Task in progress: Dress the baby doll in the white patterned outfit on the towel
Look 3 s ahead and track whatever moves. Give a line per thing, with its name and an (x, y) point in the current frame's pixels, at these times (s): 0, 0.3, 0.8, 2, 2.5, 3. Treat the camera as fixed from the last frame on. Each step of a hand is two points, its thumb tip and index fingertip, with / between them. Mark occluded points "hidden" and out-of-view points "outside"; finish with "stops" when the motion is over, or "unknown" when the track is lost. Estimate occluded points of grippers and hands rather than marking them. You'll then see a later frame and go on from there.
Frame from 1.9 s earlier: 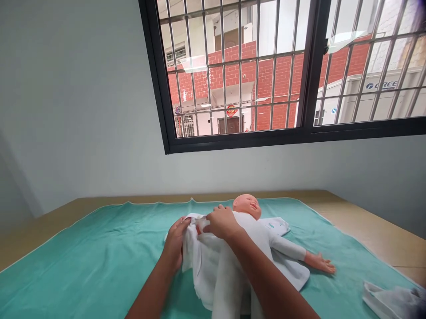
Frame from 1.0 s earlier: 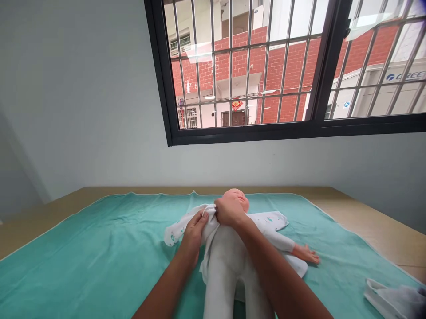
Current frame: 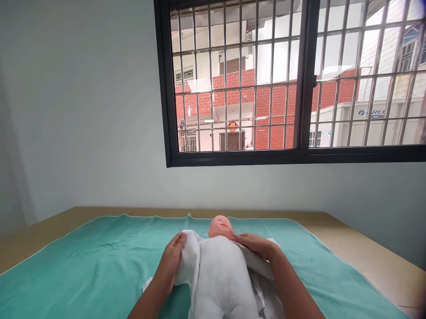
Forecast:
baby doll: (221, 270) (215, 268) (212, 273) (210, 269) (207, 261) (198, 258)
white patterned baby shirt: (196, 261) (190, 261) (189, 278) (216, 279) (231, 284) (229, 278)
left hand: (188, 231)/(191, 232) (186, 230)/(190, 231) (200, 244)/(199, 256) (251, 274)/(252, 268) (245, 264)/(246, 249) (232, 248)/(232, 244)

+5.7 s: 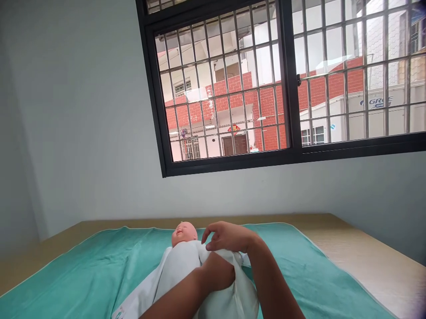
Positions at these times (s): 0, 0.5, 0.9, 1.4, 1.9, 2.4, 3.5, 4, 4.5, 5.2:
baby doll: (181, 270) (181, 272) (184, 273) (172, 282) (163, 287) stops
white patterned baby shirt: (210, 279) (211, 278) (208, 278) (189, 285) (183, 288) (165, 284) (167, 287) stops
left hand: (235, 271)/(235, 270) (237, 274)/(235, 272) (219, 290)/(225, 281) (176, 271)/(187, 262) (161, 288)/(169, 271) (138, 310)/(146, 296) outside/(151, 311) unknown
right hand: (209, 250)/(204, 245) (210, 251)/(207, 246) (207, 244)/(204, 238) (178, 260)/(170, 256) unknown

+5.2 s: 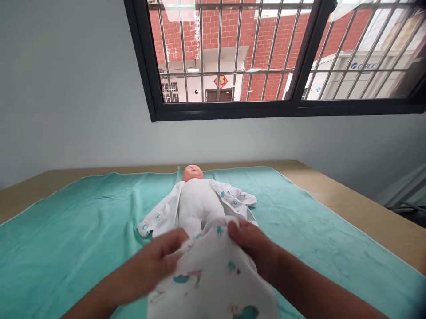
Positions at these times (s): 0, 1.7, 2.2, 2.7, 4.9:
left hand: (188, 266)/(186, 263) (202, 262)/(209, 236) (188, 234)/(200, 232) (285, 207)/(257, 183) unknown
right hand: (226, 223)/(208, 248) (205, 218)/(193, 225) (205, 238)/(195, 231) (242, 180)/(234, 183) unknown

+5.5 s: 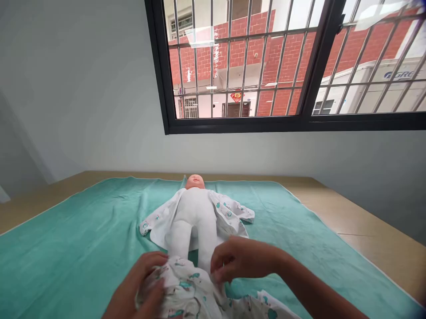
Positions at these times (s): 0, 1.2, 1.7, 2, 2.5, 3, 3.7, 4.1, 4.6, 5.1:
white patterned baby pants: (196, 294) (216, 297) (216, 288) (204, 274) (209, 257) (208, 258) (201, 262) (200, 261) (208, 253) (203, 255)
left hand: (173, 278)/(176, 260) (182, 298)/(193, 266) (213, 264)/(211, 240) (201, 230)/(192, 232) (205, 231)/(210, 231) (206, 238)/(215, 235) (205, 241)/(213, 237) (204, 236)/(207, 241) (214, 273)/(223, 261) (207, 257)/(206, 252)
right hand: (215, 287)/(210, 279) (213, 252)/(218, 250) (211, 231)/(214, 241) (218, 257)/(215, 265) (216, 240)/(203, 252) (216, 239)/(204, 250) (216, 256)/(202, 242) (213, 277)/(198, 259) (214, 253)/(201, 255) unknown

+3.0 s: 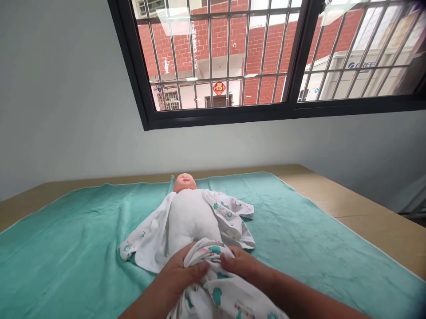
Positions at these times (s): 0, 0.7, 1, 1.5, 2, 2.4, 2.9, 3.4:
white patterned baby pants: (216, 285) (207, 294) (206, 293) (215, 278) (209, 282) (213, 278) (206, 285) (207, 303)
left hand: (211, 260)/(218, 247) (210, 264)/(217, 250) (207, 256)/(210, 257) (230, 314)/(235, 284) (215, 286)/(211, 274) (216, 303)/(225, 263) (200, 284)/(212, 256) outside/(226, 272)
right hand: (224, 258)/(209, 273) (226, 281)/(205, 262) outside/(202, 289) (223, 279)/(205, 280) unknown

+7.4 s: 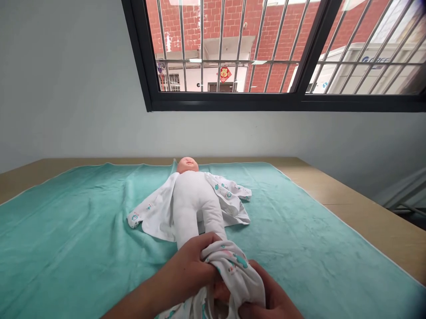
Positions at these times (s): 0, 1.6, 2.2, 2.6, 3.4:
white patterned baby pants: (230, 279) (213, 267) (213, 265) (211, 265) (207, 236)
left hand: (230, 270)/(231, 261) (200, 241)/(201, 239) (196, 246)/(195, 245) (176, 277)/(187, 257) (176, 222)/(179, 220)
right hand: (238, 312)/(228, 277) (244, 247)/(236, 238) unknown

